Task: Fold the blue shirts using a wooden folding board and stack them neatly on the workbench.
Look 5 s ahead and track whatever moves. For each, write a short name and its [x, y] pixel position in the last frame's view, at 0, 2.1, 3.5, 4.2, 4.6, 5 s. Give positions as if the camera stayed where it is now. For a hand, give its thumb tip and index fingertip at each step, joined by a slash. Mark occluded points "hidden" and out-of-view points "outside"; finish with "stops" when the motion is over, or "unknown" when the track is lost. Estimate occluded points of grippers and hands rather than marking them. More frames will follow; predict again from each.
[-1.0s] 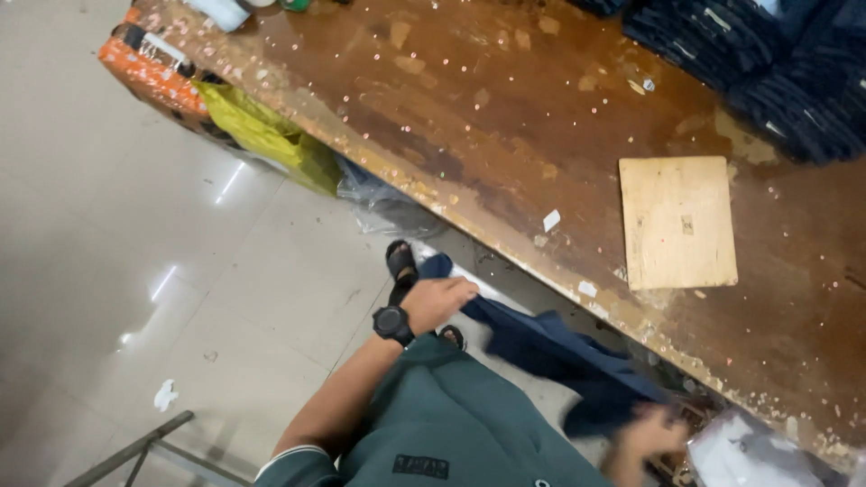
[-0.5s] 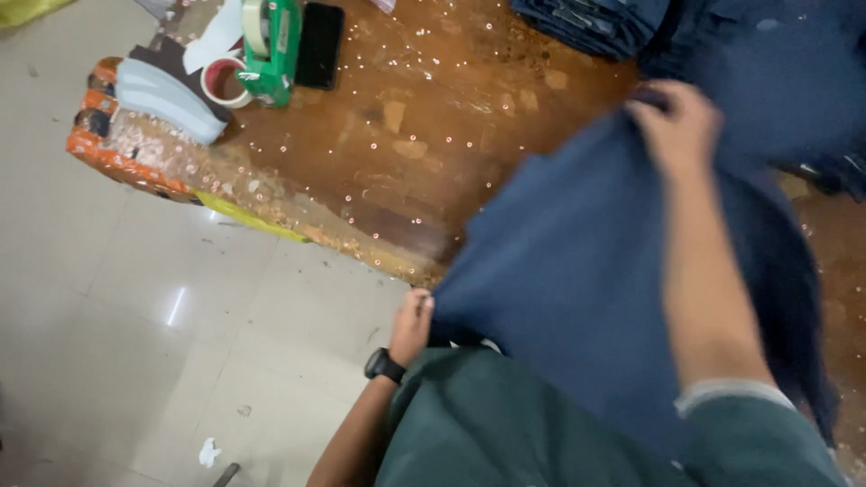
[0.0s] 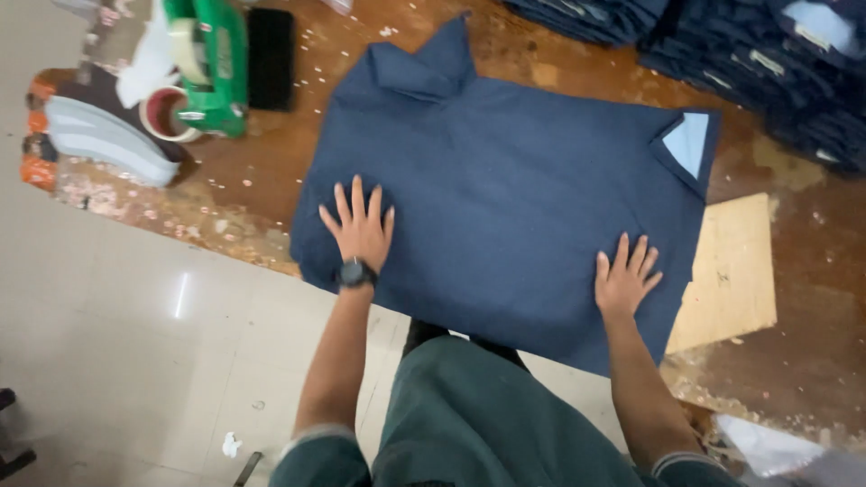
navy blue shirt: [507, 210] [555, 232] [555, 232] [569, 285] [589, 222] [589, 222]
wooden folding board: [724, 271] [786, 267] [410, 194] stops
left hand: [389, 208]/[378, 189] [420, 273]/[408, 255] [326, 298]/[326, 295] [380, 326]/[377, 316] [431, 222]/[424, 197] [495, 269]/[507, 246]
right hand: [602, 256]/[624, 237] [845, 279]/outside [615, 379]/[592, 367] [690, 392]/[685, 402] [669, 304]/[683, 304] [636, 317]/[653, 306]

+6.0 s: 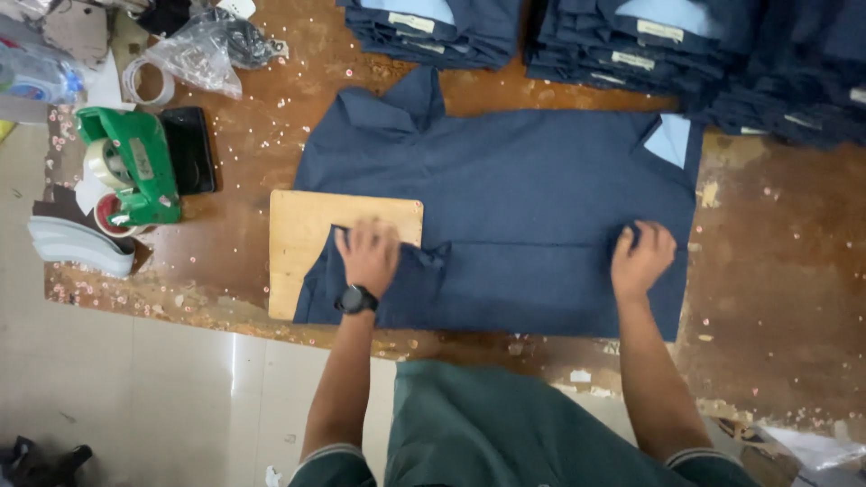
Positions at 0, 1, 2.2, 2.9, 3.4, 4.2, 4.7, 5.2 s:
navy blue shirt: [501, 216] [495, 262] [471, 271] [466, 278] [474, 271] [477, 293] [453, 304] [450, 310]
left hand: [396, 239]/[389, 225] [337, 242]/[311, 218] [393, 280]/[390, 259] [433, 302]/[435, 280] [620, 361]/[633, 339] [644, 343]/[651, 320] [517, 325]/[502, 319] [580, 355]/[550, 337]
right hand: [629, 230]/[636, 225] [673, 261]/[681, 248] [425, 254]/[430, 236] [499, 235]/[507, 210] [672, 244]/[695, 222] [649, 242]/[645, 219] [582, 290]/[558, 285] [590, 299]/[569, 297]

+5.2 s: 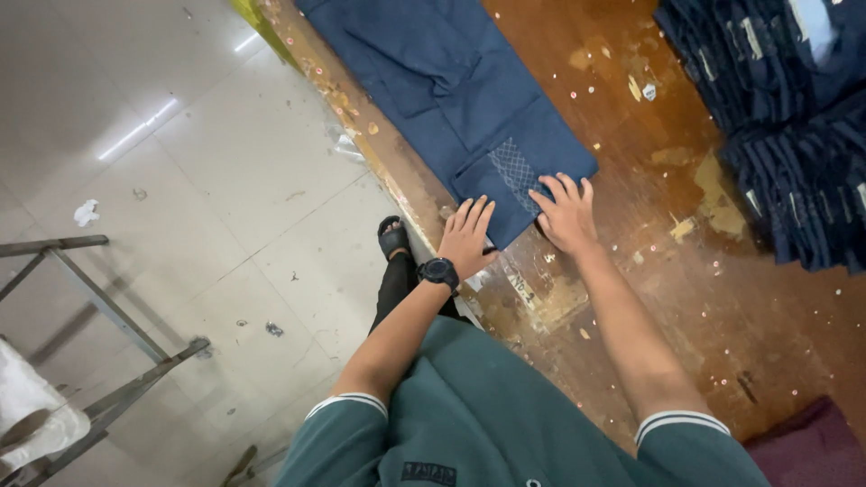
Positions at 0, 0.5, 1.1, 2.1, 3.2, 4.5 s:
navy blue shirt: [447, 95] [406, 33] outside [384, 11] [387, 13] [403, 13]
wooden folding board: outside outside outside [418, 123] [431, 136] [578, 192]
left hand: [495, 251]/[493, 204] [452, 144]/[448, 162] outside/[323, 5] [342, 115]/[345, 103] outside [411, 105]/[417, 71]
right hand: [544, 211]/[531, 196] [478, 71]/[484, 70] outside [490, 67]/[475, 53] [438, 136]/[435, 144] [561, 256]/[577, 264]

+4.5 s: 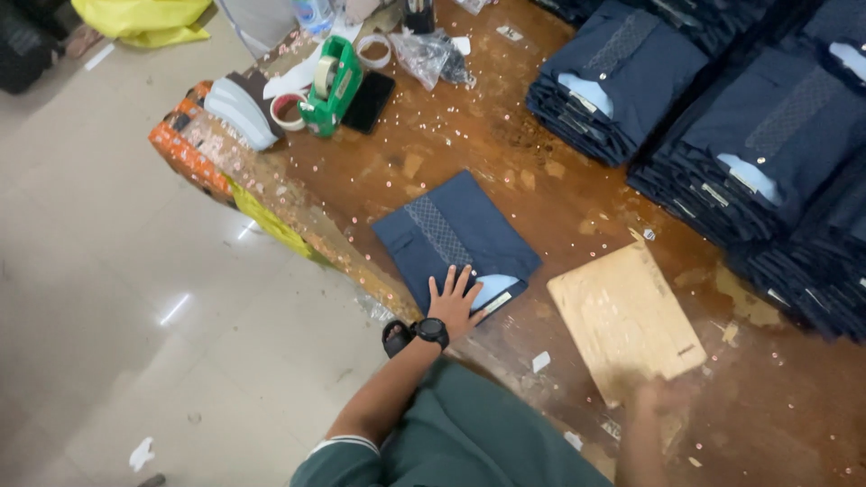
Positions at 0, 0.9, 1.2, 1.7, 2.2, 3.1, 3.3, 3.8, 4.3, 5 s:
navy blue shirt: [456, 246] [463, 195] [462, 191] [460, 187] [466, 198] [509, 293] [590, 320] outside outside outside
wooden folding board: [626, 322] [639, 308] stops
left hand: [486, 314]/[480, 285] [416, 255]/[429, 239] [403, 255]/[425, 238] [420, 217]/[424, 211] [429, 199]/[420, 191] [488, 275]/[492, 255] [568, 300]/[572, 278] outside outside outside
right hand: [636, 382]/[653, 385] [455, 272]/[460, 245] [446, 262]/[453, 234] [448, 258]/[461, 233] [491, 233]/[506, 232] [534, 314]/[540, 308] [612, 348]/[621, 335] outside outside outside

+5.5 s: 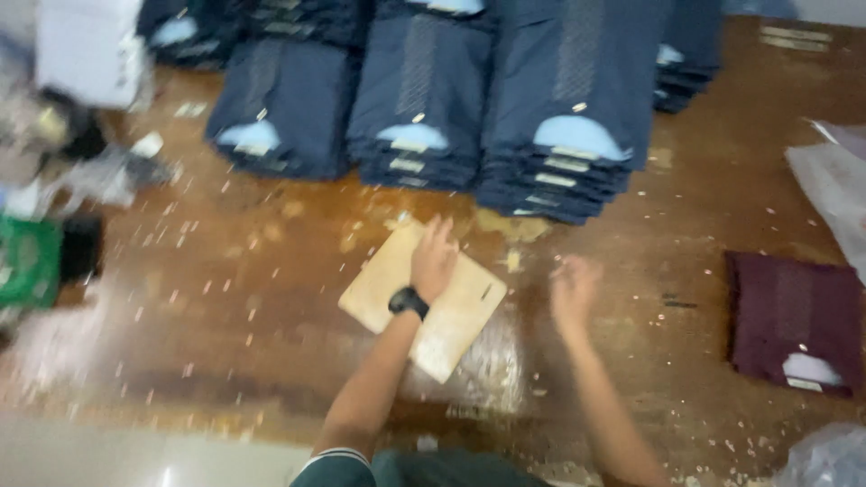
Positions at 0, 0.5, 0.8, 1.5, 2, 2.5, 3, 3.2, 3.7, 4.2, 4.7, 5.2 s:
navy blue shirt: hidden outside outside outside outside outside outside outside outside outside outside [489, 481]
left hand: [455, 243]/[452, 218] [358, 460]/[345, 434] outside outside outside outside outside outside outside outside outside outside
right hand: [561, 275]/[567, 263] [367, 436]/[353, 419] outside outside outside outside outside outside outside outside [362, 462]/[360, 454] [712, 411]/[717, 414]

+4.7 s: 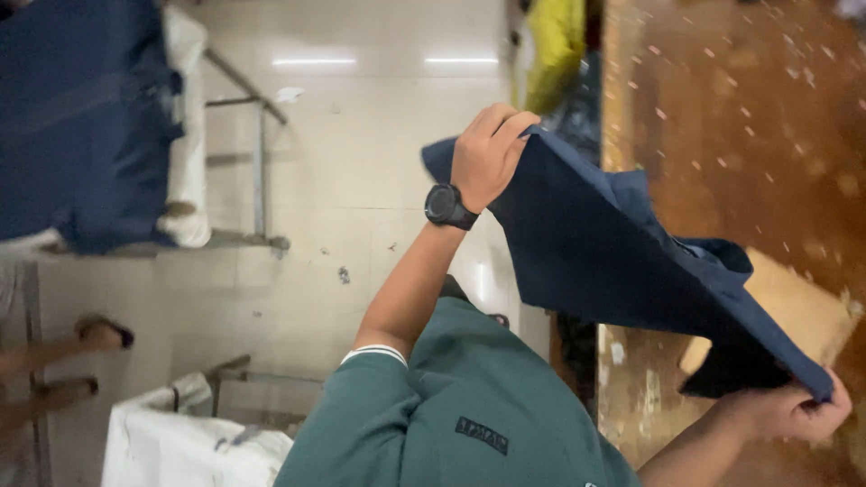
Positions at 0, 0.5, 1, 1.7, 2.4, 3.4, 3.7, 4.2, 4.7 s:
navy blue shirt: [629, 264] [719, 470] [835, 368] [731, 225] [727, 238] [728, 199] [722, 203] [740, 238] [724, 244]
left hand: [521, 128]/[534, 119] [755, 311]/[764, 319] [693, 215]/[691, 217] [742, 105]/[757, 96] [740, 115]/[764, 105] [733, 253]/[720, 245] [712, 262]/[710, 262] [781, 352]/[776, 359] [698, 172]/[722, 160]
right hand: [814, 377]/[821, 374] outside outside [748, 322]/[770, 339] [717, 308]/[745, 314] [723, 263]/[735, 261] [740, 277]/[742, 284] [760, 438]/[752, 447] [686, 395]/[676, 417]

